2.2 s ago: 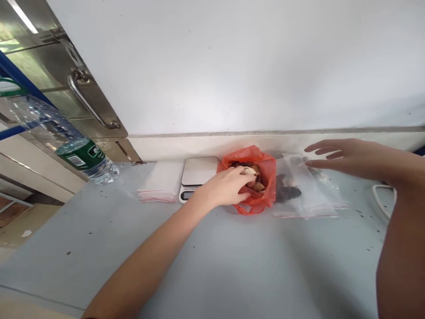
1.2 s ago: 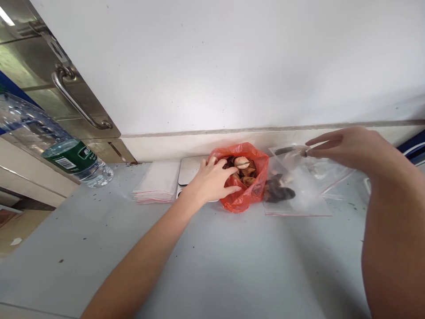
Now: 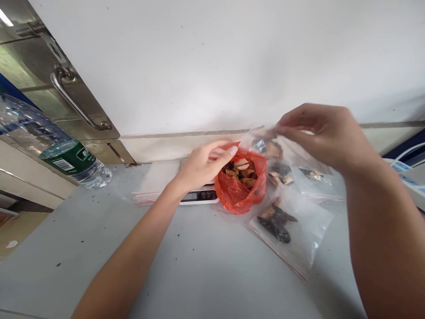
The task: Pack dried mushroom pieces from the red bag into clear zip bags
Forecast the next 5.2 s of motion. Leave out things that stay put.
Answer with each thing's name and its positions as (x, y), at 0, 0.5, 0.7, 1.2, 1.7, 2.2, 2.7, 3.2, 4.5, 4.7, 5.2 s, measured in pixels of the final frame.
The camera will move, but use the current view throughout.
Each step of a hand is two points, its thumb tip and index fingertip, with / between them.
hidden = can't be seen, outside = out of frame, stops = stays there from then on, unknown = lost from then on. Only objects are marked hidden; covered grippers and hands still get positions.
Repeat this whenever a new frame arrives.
clear zip bag with mushroom pieces: (278, 152) (237, 164) (227, 164) (199, 173) (195, 180) (195, 181) (201, 175) (218, 152) (220, 137) (209, 142) (149, 151)
left hand: (237, 149)/(236, 147) (220, 151)/(220, 135) (205, 144)/(203, 127) (184, 152)/(186, 146) (217, 182)/(199, 182) (205, 175)/(204, 185) (202, 161)/(194, 170) unknown
right hand: (274, 130)/(278, 131) (228, 146)/(233, 129) (229, 147)/(233, 142) (212, 186)/(234, 186) (199, 176)/(223, 174) (197, 177)/(219, 174) (221, 163)/(217, 168) (221, 165)/(216, 128) (228, 151)/(245, 153) (216, 145)/(236, 144) (172, 146)/(172, 152)

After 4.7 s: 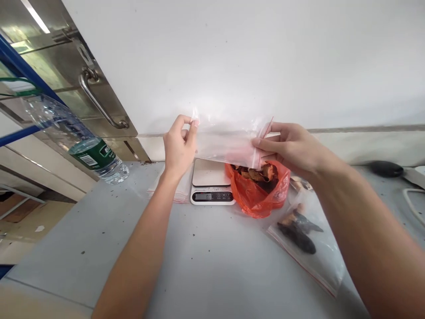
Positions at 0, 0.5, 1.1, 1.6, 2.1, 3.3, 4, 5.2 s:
clear zip bag with mushroom pieces: (231, 142) (167, 149) (169, 178) stops
clear zip bag with large dark mushroom piece: (308, 239) (308, 239) (308, 239) (308, 239) (308, 239) (346, 198) (233, 140) (216, 177)
left hand: (197, 123)/(195, 131) (148, 160)/(149, 166) (160, 189)/(152, 179) (186, 175)/(188, 172) (239, 197)/(245, 195) (286, 171)/(279, 175) (235, 144)/(231, 146) (216, 182)/(216, 193)
right hand: (240, 145)/(259, 145) (190, 145)/(190, 151) (170, 201)/(170, 206) (222, 172)/(220, 177) unknown

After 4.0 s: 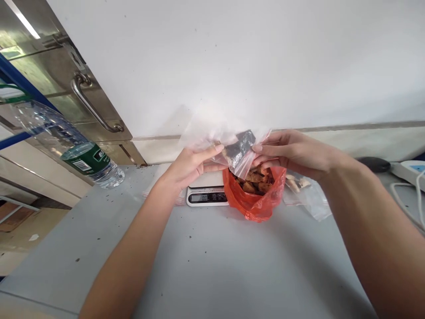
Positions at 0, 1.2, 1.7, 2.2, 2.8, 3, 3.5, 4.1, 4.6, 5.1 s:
clear zip bag with large dark mushroom piece: (226, 142) (210, 179) (210, 176) (214, 167) (229, 153) (231, 147) (254, 142) (239, 137) (240, 145) (248, 136)
left hand: (227, 145)/(225, 148) (210, 184)/(211, 194) (214, 182)/(215, 192) (208, 165)/(205, 174) (209, 143)/(201, 131) (223, 132)/(218, 137) (248, 123)/(249, 134) (216, 120)/(215, 117) (227, 131)/(230, 129) (228, 125)/(233, 123)
right hand: (246, 155)/(256, 158) (210, 180)/(227, 180) (211, 176)/(227, 180) (230, 166)/(229, 168) (243, 173)/(240, 164) (267, 177)/(291, 185) (267, 168)/(290, 166) (259, 145)/(266, 150) (260, 158)/(275, 163) (265, 148)/(277, 151)

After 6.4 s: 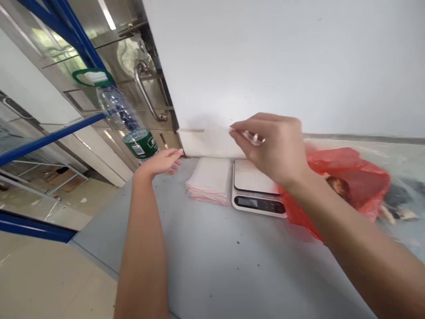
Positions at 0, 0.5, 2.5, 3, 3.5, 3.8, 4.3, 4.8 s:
clear zip bag with large dark mushroom piece: (207, 142) (204, 173) (218, 176) stops
clear zip bag with mushroom slices: outside outside outside outside outside outside outside (334, 180)
red plastic bag of dried mushrooms: (339, 191) (339, 191) (339, 191) (329, 193) (328, 202) stops
left hand: (186, 150)/(183, 158) (194, 174)/(189, 173) (335, 193)/(342, 184) (335, 212)/(333, 209) (392, 170)/(353, 182) (372, 135)/(344, 157) (345, 148)/(317, 123) (260, 156)/(259, 139)
right hand: (231, 130)/(225, 137) (197, 194)/(201, 197) (400, 194)/(411, 164) (417, 196)/(424, 176) outside (413, 169)/(416, 156) (381, 165)/(373, 119) (349, 199)/(349, 199)

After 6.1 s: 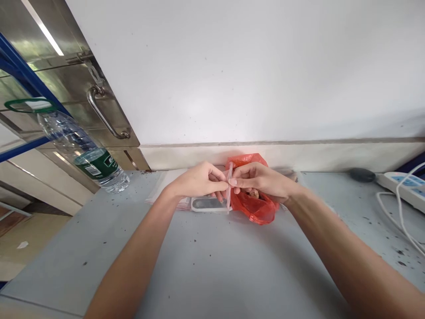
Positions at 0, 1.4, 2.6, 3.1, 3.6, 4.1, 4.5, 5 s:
clear zip bag with mushroom slices: (216, 191) (243, 160) (193, 159) (163, 188) (166, 184) (173, 187) (172, 190) (177, 186)
left hand: (229, 190)/(229, 201) (223, 141)/(216, 147) (179, 141)/(174, 159) (151, 175)/(146, 181) (165, 179)/(160, 178) (169, 181)/(171, 175) (186, 186)/(191, 177) (185, 173)/(187, 168)
right hand: (224, 190)/(237, 194) (276, 166)/(280, 174) (209, 164)/(215, 163) (168, 198)/(172, 207) (177, 203)/(171, 205) (179, 210)/(172, 212) (188, 218)/(173, 215) unknown

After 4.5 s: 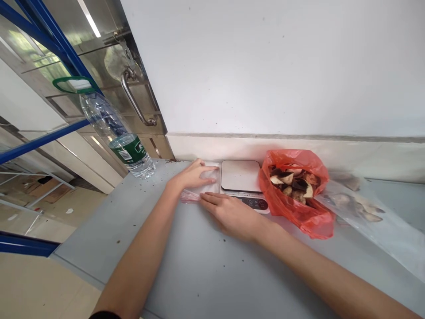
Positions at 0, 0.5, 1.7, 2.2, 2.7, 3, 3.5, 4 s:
clear zip bag with mushroom slices: (201, 181) (210, 178) stops
clear zip bag with pale mushroom pieces: (369, 217) (369, 217) (369, 217) (407, 219) outside outside outside (396, 202)
red plastic bag of dried mushrooms: (295, 190) (295, 190) (311, 184) (313, 183) (315, 185) stops
left hand: (213, 178)/(218, 169) (214, 165)/(215, 159) (331, 206)/(312, 195) (333, 172)/(310, 179) (306, 167)/(299, 179) (312, 175)/(297, 188) (314, 176)/(304, 186) (333, 159)/(312, 166)

